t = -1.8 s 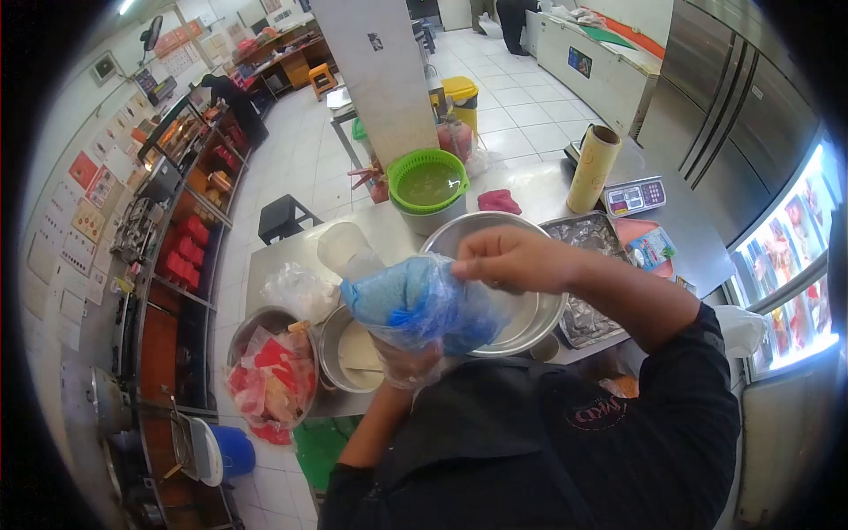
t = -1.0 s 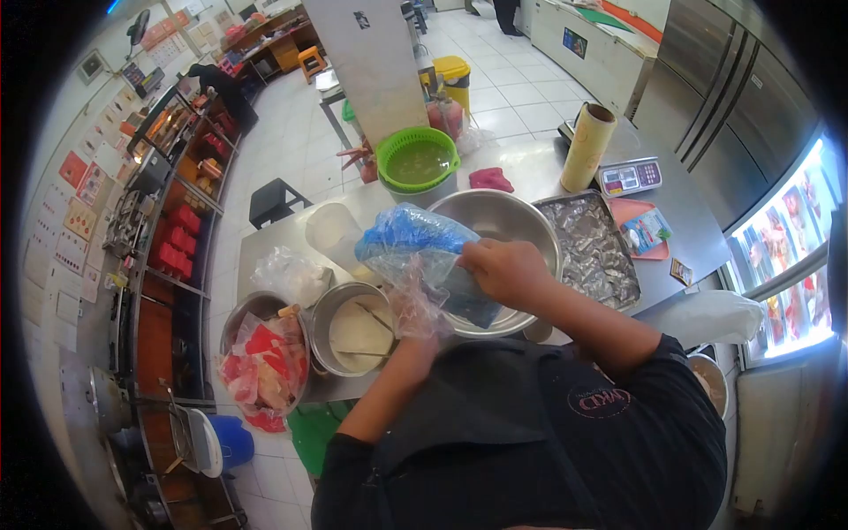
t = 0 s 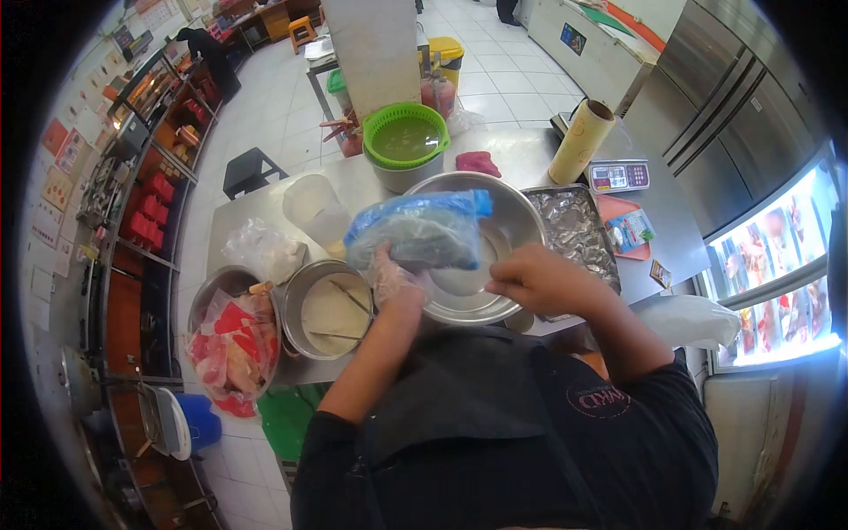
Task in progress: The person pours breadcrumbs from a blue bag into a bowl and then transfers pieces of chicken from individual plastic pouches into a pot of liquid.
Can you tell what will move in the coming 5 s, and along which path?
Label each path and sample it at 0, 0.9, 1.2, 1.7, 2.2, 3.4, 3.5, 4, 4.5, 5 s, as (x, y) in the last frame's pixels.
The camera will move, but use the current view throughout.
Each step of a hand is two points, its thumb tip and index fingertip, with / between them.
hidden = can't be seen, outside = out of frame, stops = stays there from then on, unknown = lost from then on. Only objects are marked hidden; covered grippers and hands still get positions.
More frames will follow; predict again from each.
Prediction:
blue plastic bag of breadcrumbs: (419, 233) (482, 255) (476, 245) (504, 224) (465, 228) (467, 231) (468, 233) (488, 232) (504, 234) (552, 206)
clear plastic wrap: (421, 241) (493, 167) (468, 153) (458, 120) (412, 191) (363, 215) (364, 217) (426, 251) (454, 260) (431, 256)
left hand: (383, 241)/(392, 235) (411, 256)/(420, 255) (460, 247)/(427, 216) (450, 168)/(451, 199) (367, 150)/(374, 197) (305, 213)/(311, 260) (304, 213)/(311, 257) (442, 275)/(434, 254) (472, 232)/(461, 177) (441, 268)/(434, 254)
right hand: (495, 300)/(507, 291) (502, 73)/(490, 60) (462, 31)/(461, 39) (531, 100)/(511, 79) (486, 256)/(486, 220) (481, 247)/(484, 239) (487, 239)/(490, 237) (498, 216)/(498, 217) (515, 203)/(510, 201) (576, 174)/(572, 173)

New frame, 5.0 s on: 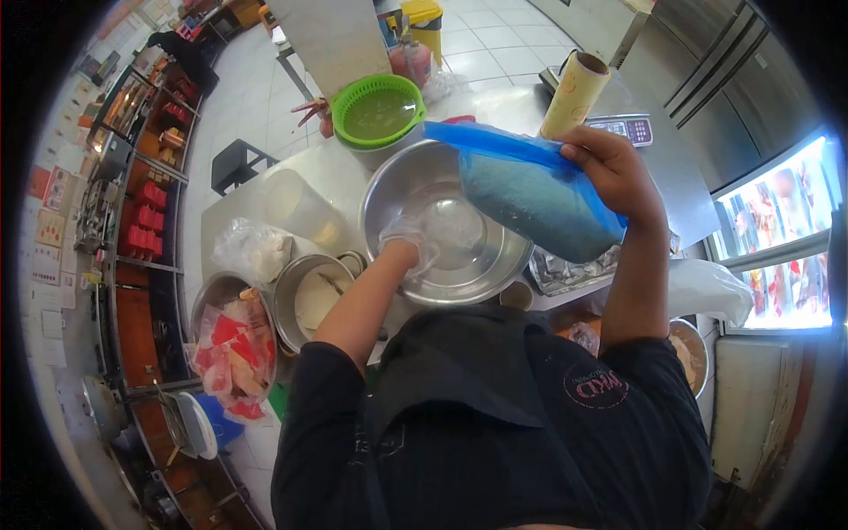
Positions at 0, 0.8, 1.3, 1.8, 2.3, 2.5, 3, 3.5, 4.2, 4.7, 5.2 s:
blue plastic bag of breadcrumbs: (533, 193) (557, 207) (517, 223) (435, 270) (417, 269) (408, 282) (363, 323) (363, 323) (363, 323) (393, 300) (361, 334)
clear plastic wrap: (417, 238) (342, 207) (168, 356) outside outside outside outside (272, 490) (285, 449) hidden hidden
left hand: (429, 250)/(421, 235) (307, 143)/(326, 154) unknown
right hand: (563, 149)/(559, 147) (598, 158)/(588, 159) (532, 170)/(527, 175) (469, 181)/(468, 182) (469, 237)/(472, 232) (455, 238)/(460, 229) (376, 213)/(372, 199) (448, 229)/(448, 214) (519, 253)/(522, 237) (458, 265)/(462, 248) (439, 232)/(427, 221)

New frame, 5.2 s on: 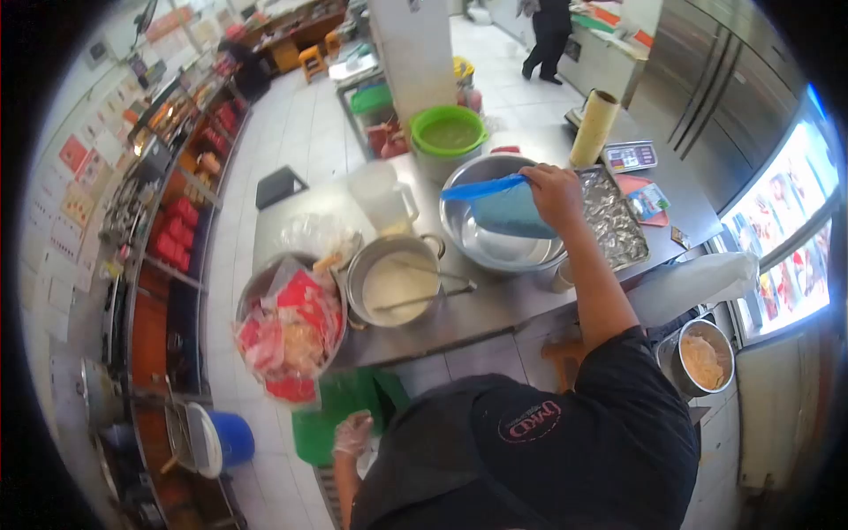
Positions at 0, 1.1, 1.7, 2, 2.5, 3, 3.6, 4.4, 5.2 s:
blue plastic bag of breadcrumbs: (506, 208) (642, 190) (594, 153) (563, 181) (563, 169) (555, 168) (561, 168) (555, 160) (547, 163)
left hand: (370, 423)/(365, 415) (597, 179)/(593, 185) (534, 109)/(548, 122) (490, 175)/(499, 184) (497, 205)/(512, 211) (507, 220)/(512, 222) (522, 223)/(523, 226) (541, 204)/(518, 196) (517, 199)/(494, 191)
right hand: (533, 180)/(523, 174) (636, 181)/(637, 170) (628, 194)/(601, 184) (600, 188)/(592, 181) (589, 149)/(578, 138) (573, 140)/(563, 126) (570, 136)/(565, 127) (561, 139)/(565, 137) (567, 133)/(573, 131)

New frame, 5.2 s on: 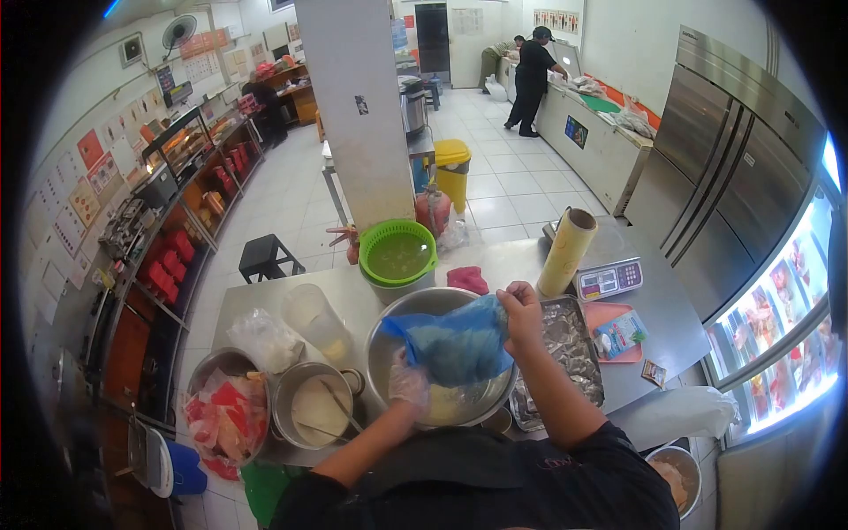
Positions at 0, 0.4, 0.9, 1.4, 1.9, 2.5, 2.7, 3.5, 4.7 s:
blue plastic bag of breadcrumbs: (454, 341) (464, 369) (462, 365) (441, 342) (447, 346) (448, 363) (449, 356) (445, 334) (441, 351)
left hand: (434, 358)/(415, 342) (462, 364)/(457, 349) (457, 363)/(453, 356) (425, 331)/(427, 324) (425, 339)/(427, 326) (423, 373)/(438, 367) (417, 369)/(434, 367) (377, 345)/(383, 334) (418, 336)/(418, 323)
right hand: (500, 292)/(509, 288) (451, 334)/(455, 324) (479, 395)/(487, 358) (474, 380)/(483, 351) (475, 387)/(474, 343) (479, 343)/(491, 330) (475, 339)/(486, 320) (499, 326)/(505, 314) (481, 346)/(481, 333)

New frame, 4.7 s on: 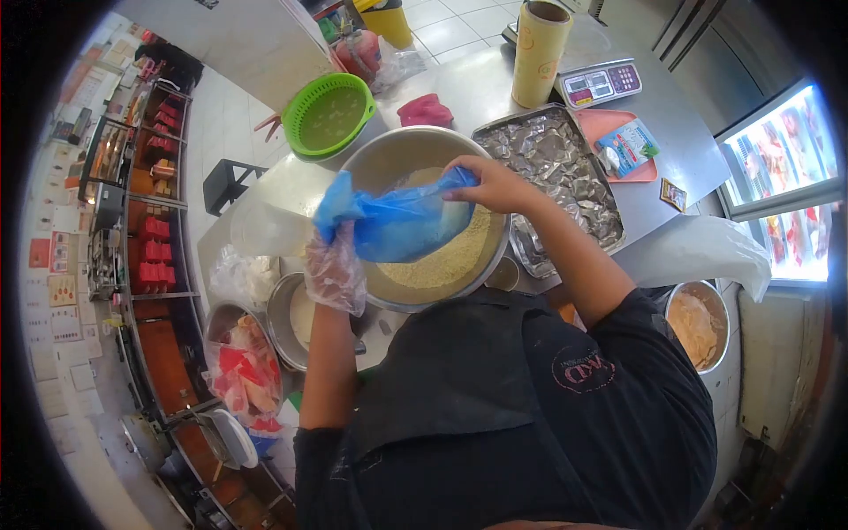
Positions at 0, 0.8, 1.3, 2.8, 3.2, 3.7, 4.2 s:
blue plastic bag of breadcrumbs: (398, 220) (394, 233) (388, 247) (382, 168) (418, 198) (406, 202) (425, 220)
left hand: (356, 216)/(352, 198) (368, 232)/(363, 216) (350, 240)/(331, 242) (272, 206)/(273, 192) (366, 254)/(359, 248) (371, 252)/(354, 236) (415, 217)/(395, 177)
right hand: (450, 196)/(447, 177) (401, 233)/(400, 213) (425, 239)/(430, 228) (489, 174)/(487, 157) (485, 164)/(487, 146) (425, 151)/(418, 122) (413, 199)/(395, 167)

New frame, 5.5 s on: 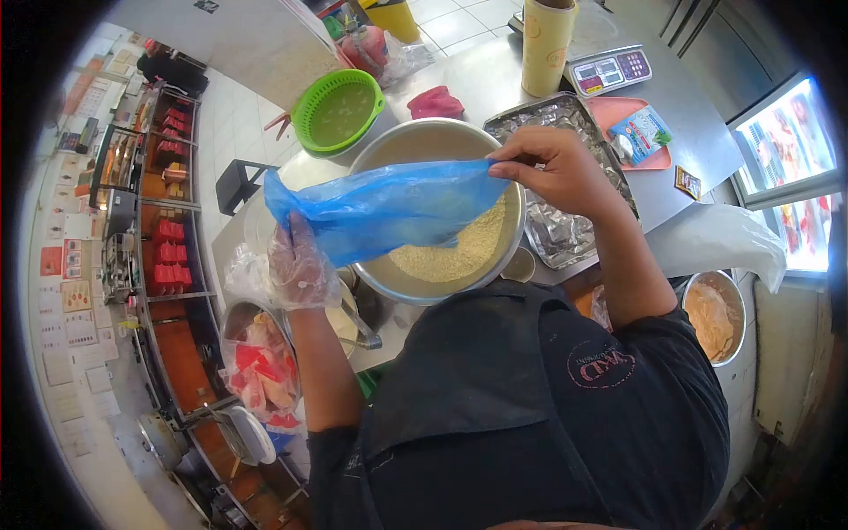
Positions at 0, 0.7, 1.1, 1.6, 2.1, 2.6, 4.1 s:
blue plastic bag of breadcrumbs: (384, 208) (370, 214) (374, 199) (369, 220) (362, 215) (364, 208) (364, 216)
left hand: (289, 211)/(300, 201) (270, 230)/(285, 227) (274, 223)/(288, 221) (280, 246)/(289, 240) (284, 239)/(287, 232) (268, 222)/(283, 221) (285, 260)/(289, 261)
right hand: (500, 173)/(498, 164) (470, 164)/(478, 148) (458, 113)/(461, 109) (444, 161)/(456, 153) (465, 149)/(479, 144) (473, 142)/(478, 136) (474, 198)/(484, 198)

